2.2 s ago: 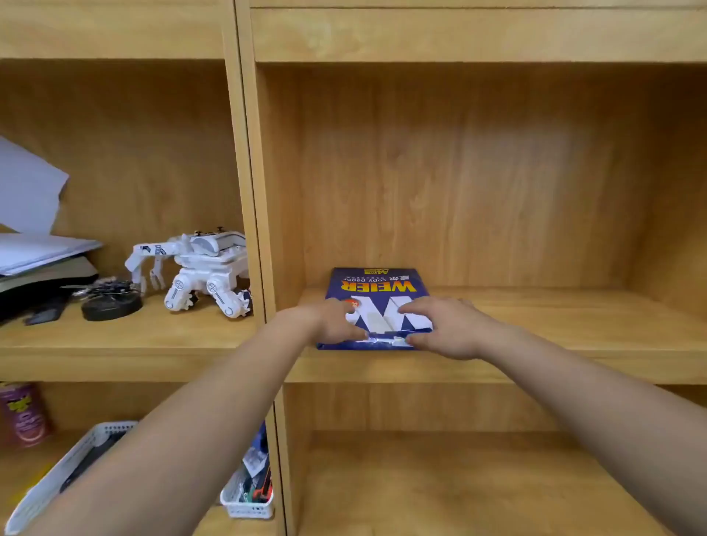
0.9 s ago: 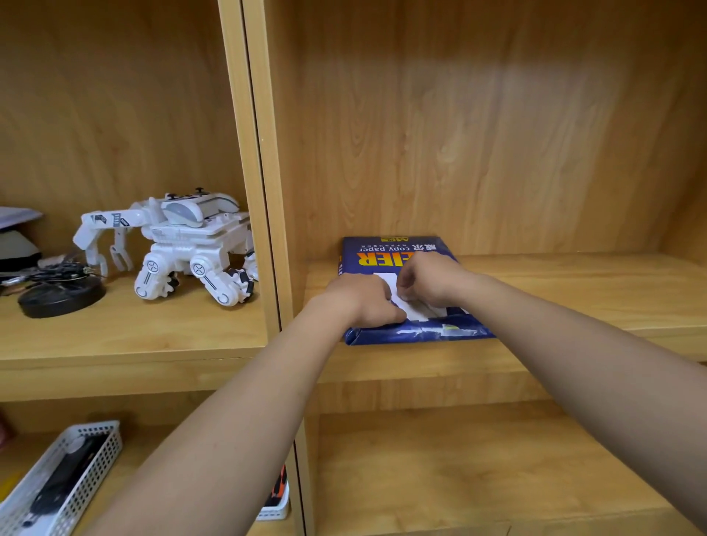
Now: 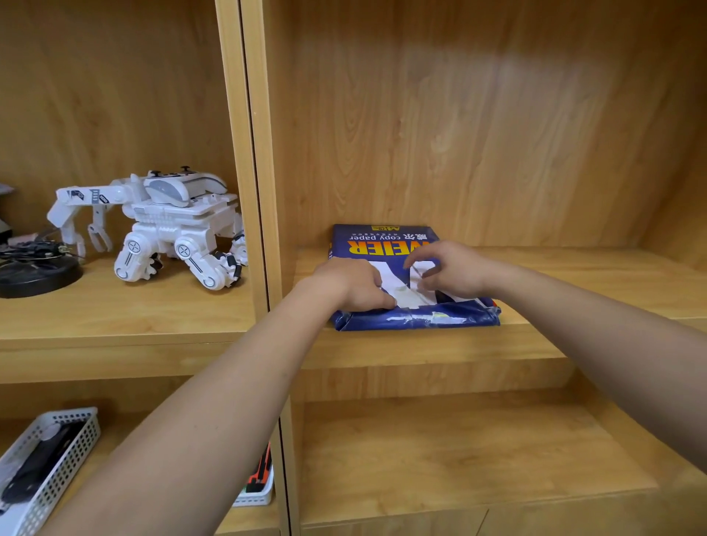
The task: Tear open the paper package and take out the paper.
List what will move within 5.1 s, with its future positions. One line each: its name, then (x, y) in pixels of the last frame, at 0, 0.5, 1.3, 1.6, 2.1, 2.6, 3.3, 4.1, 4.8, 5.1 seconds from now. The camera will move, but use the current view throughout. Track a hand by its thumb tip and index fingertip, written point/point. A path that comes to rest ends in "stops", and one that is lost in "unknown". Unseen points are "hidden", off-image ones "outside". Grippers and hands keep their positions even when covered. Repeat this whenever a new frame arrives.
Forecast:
blue copy paper package: (398, 269) (397, 270) (396, 271) (395, 272) (395, 271) (397, 272) (395, 273) (403, 276) (406, 280) (406, 281)
right hand: (417, 285)/(408, 274) (401, 282)/(401, 287) (409, 289)/(411, 295) (412, 291)/(414, 295) (417, 298)/(424, 302) (427, 305)/(435, 309) (441, 315)/(450, 321) (444, 375)/(446, 377) (423, 463)/(434, 395) (413, 455)/(432, 391)

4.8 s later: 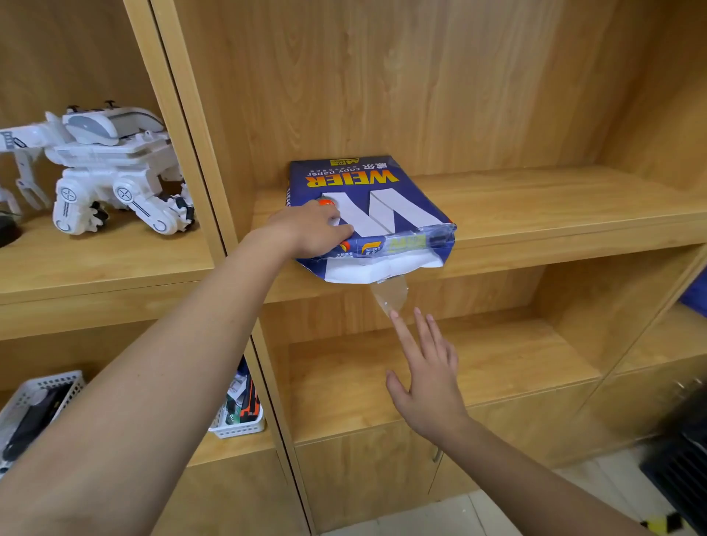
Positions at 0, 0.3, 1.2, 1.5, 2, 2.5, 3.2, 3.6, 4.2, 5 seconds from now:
blue copy paper package: (362, 206) (364, 208) (361, 205) (359, 206) (357, 207) (355, 204) (364, 205) (373, 201) (384, 200) (394, 200)
left hand: (352, 222)/(337, 224) (351, 224)/(336, 229) (349, 222)/(337, 224) (350, 222)/(338, 222) (349, 222)/(334, 226) (348, 222)/(334, 223) (348, 222)/(334, 229) (360, 257)/(334, 212) (326, 259)/(295, 206) (304, 267)/(318, 260)
right hand: (389, 371)/(396, 311) (381, 367)/(394, 308) (405, 229)/(402, 215) (383, 263)/(407, 189) (381, 281)/(397, 199) (378, 277)/(395, 201) (414, 268)/(435, 213) (417, 261)/(440, 205) (442, 258)/(453, 205) (456, 252)/(461, 212)

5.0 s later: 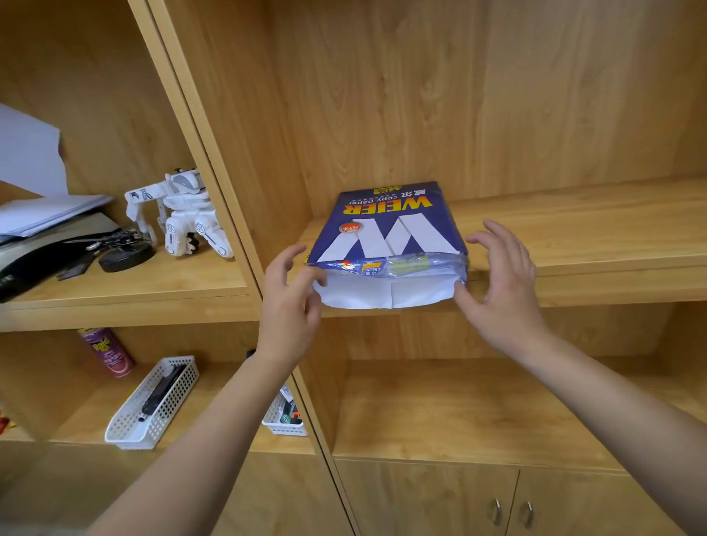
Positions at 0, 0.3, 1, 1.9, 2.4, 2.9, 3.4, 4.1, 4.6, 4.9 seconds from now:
left hand: (305, 290)/(319, 284) (317, 280)/(342, 272) (350, 263)/(361, 256) (371, 268)/(368, 262) (373, 268)/(366, 263) (375, 266)/(368, 263) (380, 264)/(365, 264) (378, 260)/(367, 261) (370, 260)/(365, 270) (372, 267)/(368, 273)
right hand: (457, 285)/(463, 242) (458, 289)/(440, 285) (428, 266)/(412, 261) (401, 256)/(399, 256) (403, 257)/(403, 260) (404, 256)/(404, 261) (408, 251)/(406, 258) (403, 261)/(405, 260) (405, 264)/(407, 259) (414, 270)/(415, 270)

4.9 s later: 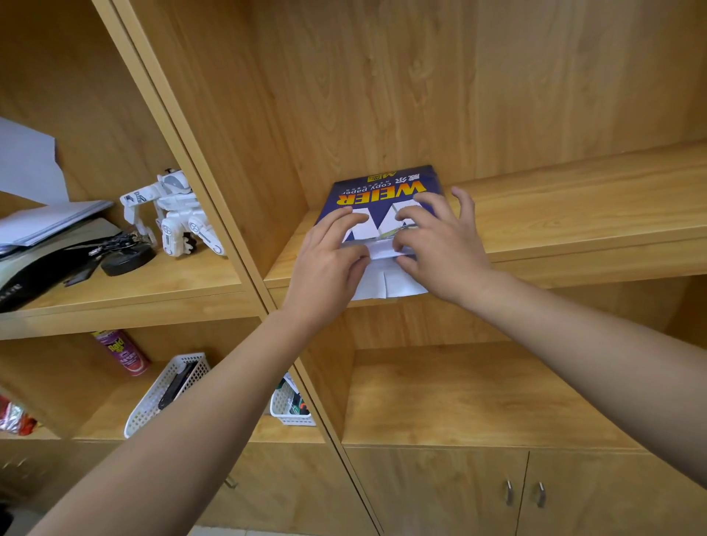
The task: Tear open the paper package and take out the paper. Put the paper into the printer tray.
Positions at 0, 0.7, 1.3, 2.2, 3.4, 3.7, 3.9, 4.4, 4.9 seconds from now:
stack of white paper sheets: (381, 250) (395, 265) (364, 307) (359, 375) (369, 466) (384, 509) outside outside outside
left hand: (364, 257)/(360, 264) (353, 280)/(351, 284) (340, 362)/(342, 367) (286, 398)/(288, 357) (288, 508)/(282, 445) outside/(328, 465) outside/(365, 467) outside outside
right hand: (407, 258)/(408, 258) (451, 262)/(450, 260) (446, 299)/(440, 296) (449, 404)/(446, 388) outside/(482, 482) outside/(491, 526) outside outside outside

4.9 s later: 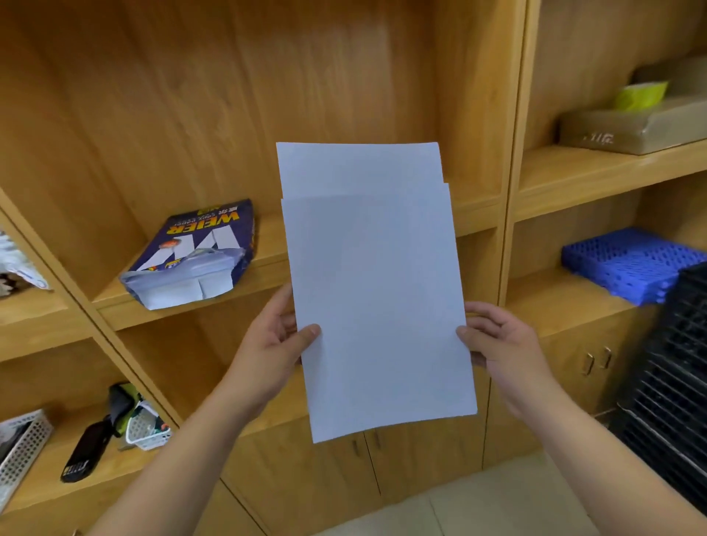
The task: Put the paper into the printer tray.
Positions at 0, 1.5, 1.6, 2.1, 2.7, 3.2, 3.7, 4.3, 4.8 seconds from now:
stack of white paper sheets: (377, 291) (308, 147) (310, 154) (312, 152) (322, 173) (324, 159) (374, 174) (497, 248) outside
left hand: (315, 326)/(311, 276) (273, 166)/(271, 146) (273, 167)/(268, 146) (267, 175)/(269, 147) (274, 175)/(278, 160) (283, 175)/(284, 153) (336, 180)/(333, 159) (461, 270)/(463, 247) (675, 339)/(676, 304)
right hand: (460, 327)/(456, 306) (358, 155)/(345, 136) (357, 153)/(346, 134) (361, 157)/(340, 141) (366, 162)/(349, 143) (370, 159)/(355, 144) (428, 165)/(423, 157) (526, 330)/(530, 312) outside

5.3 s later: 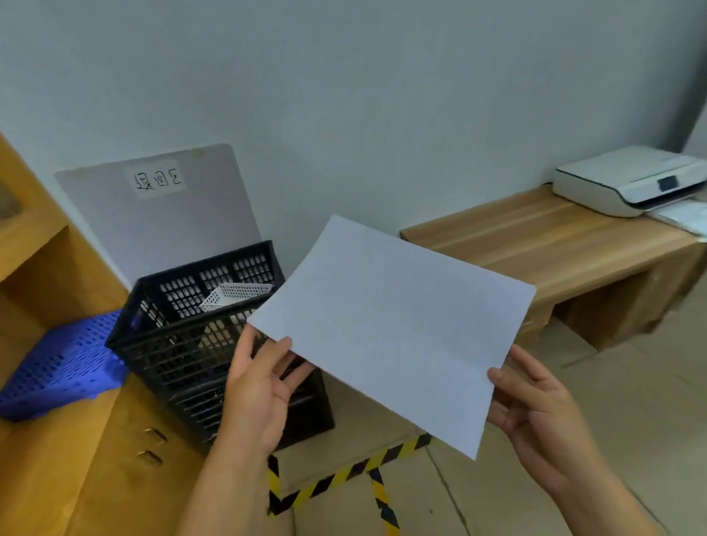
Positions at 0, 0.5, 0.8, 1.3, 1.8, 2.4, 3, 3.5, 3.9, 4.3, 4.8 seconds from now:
stack of white paper sheets: (398, 324) (506, 306) (511, 267) (569, 261) (672, 221) outside outside outside outside outside outside
left hand: (292, 342)/(277, 309) (410, 284)/(414, 260) (437, 256)/(438, 244) (497, 253)/(510, 241) (584, 216)/(594, 203) (663, 207)/(673, 197) (690, 187)/(699, 182) (694, 202)/(668, 200) outside outside outside
right hand: (489, 375)/(482, 341) (593, 350)/(586, 320) (594, 283)/(583, 261) (651, 266)/(646, 251) outside outside outside outside outside outside outside

